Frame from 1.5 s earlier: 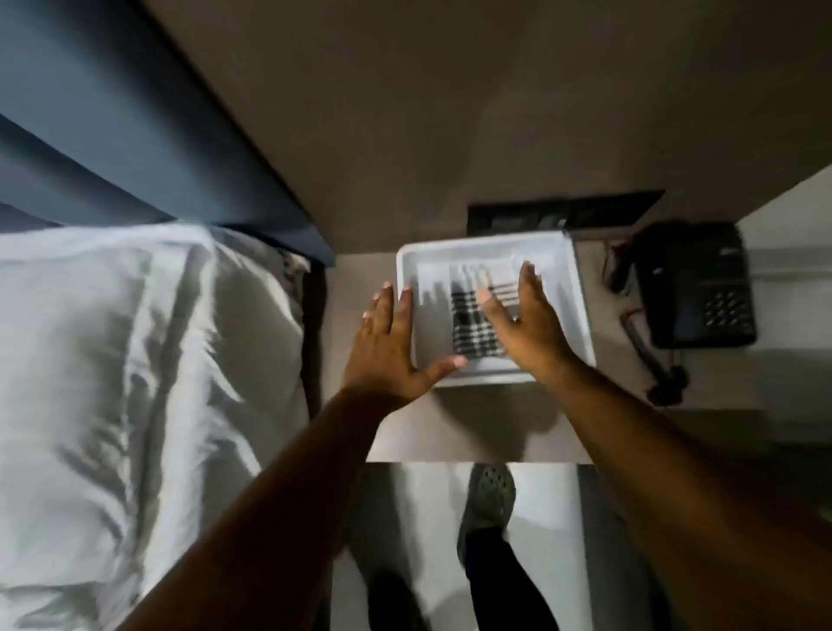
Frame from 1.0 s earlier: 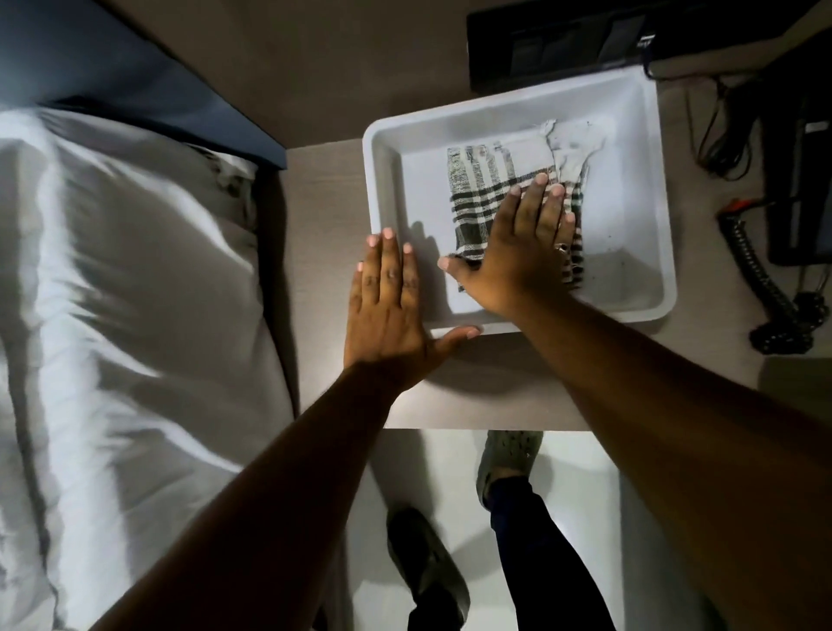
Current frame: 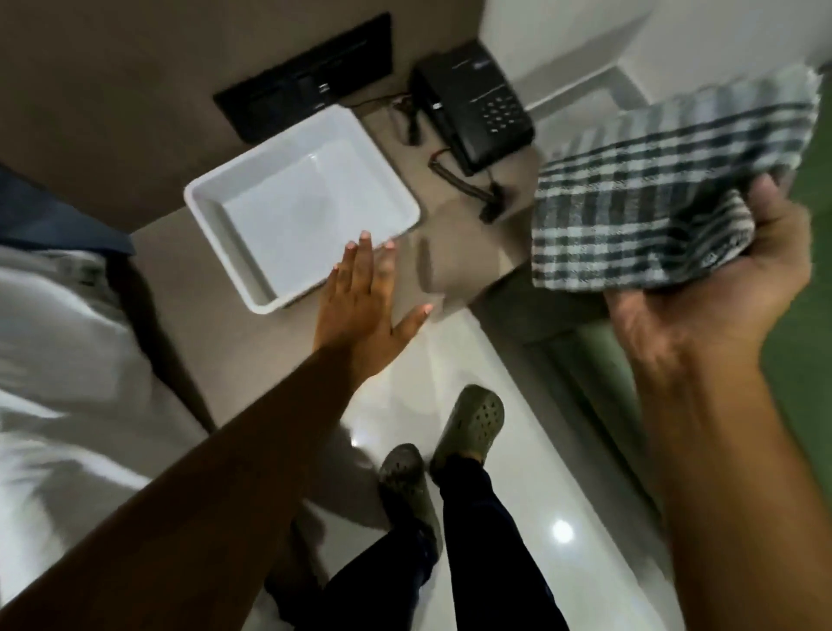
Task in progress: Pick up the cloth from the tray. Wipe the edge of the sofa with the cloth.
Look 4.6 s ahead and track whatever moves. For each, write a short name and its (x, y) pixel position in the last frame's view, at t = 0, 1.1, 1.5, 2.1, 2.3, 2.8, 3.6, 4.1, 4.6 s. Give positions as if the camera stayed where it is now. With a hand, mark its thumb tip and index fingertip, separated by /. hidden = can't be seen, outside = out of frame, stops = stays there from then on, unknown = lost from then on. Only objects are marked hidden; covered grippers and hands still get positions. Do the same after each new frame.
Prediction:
black and white checkered cloth: (663, 195) outside outside outside outside outside outside outside outside
left hand: (429, 302)/(386, 242) outside outside outside outside outside outside outside outside
right hand: (728, 186)/(686, 144) outside outside outside outside outside outside outside outside

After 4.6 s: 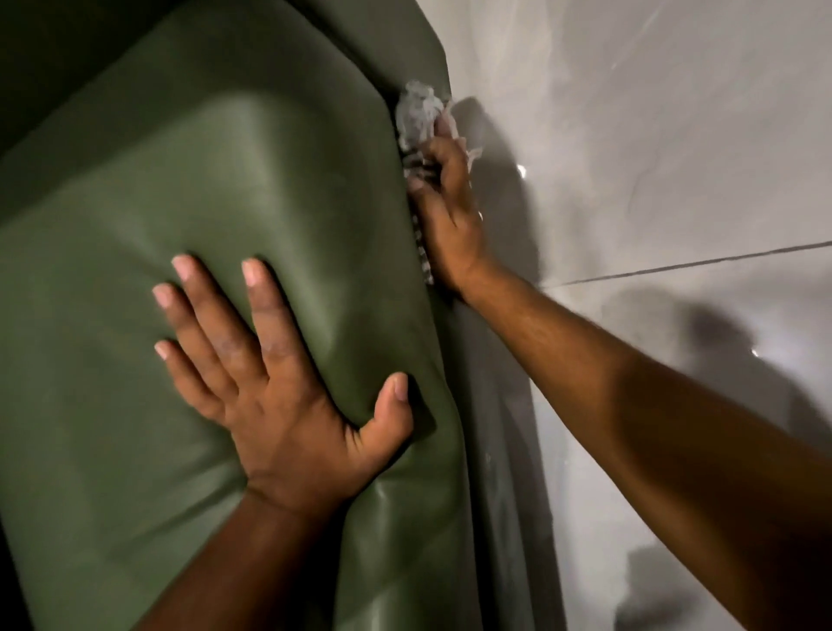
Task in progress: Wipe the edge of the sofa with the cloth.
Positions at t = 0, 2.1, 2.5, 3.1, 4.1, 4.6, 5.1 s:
black and white checkered cloth: (422, 156) hidden hidden hidden (467, 376) (476, 322) (528, 566)

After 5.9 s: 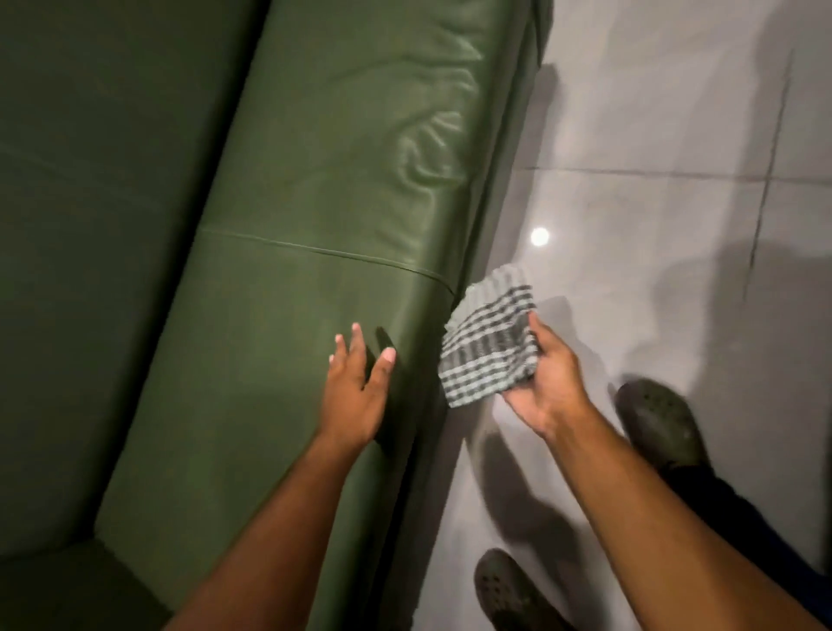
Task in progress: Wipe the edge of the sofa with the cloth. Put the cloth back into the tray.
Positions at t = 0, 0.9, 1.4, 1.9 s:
black and white checkered cloth: (489, 338) hidden hidden outside

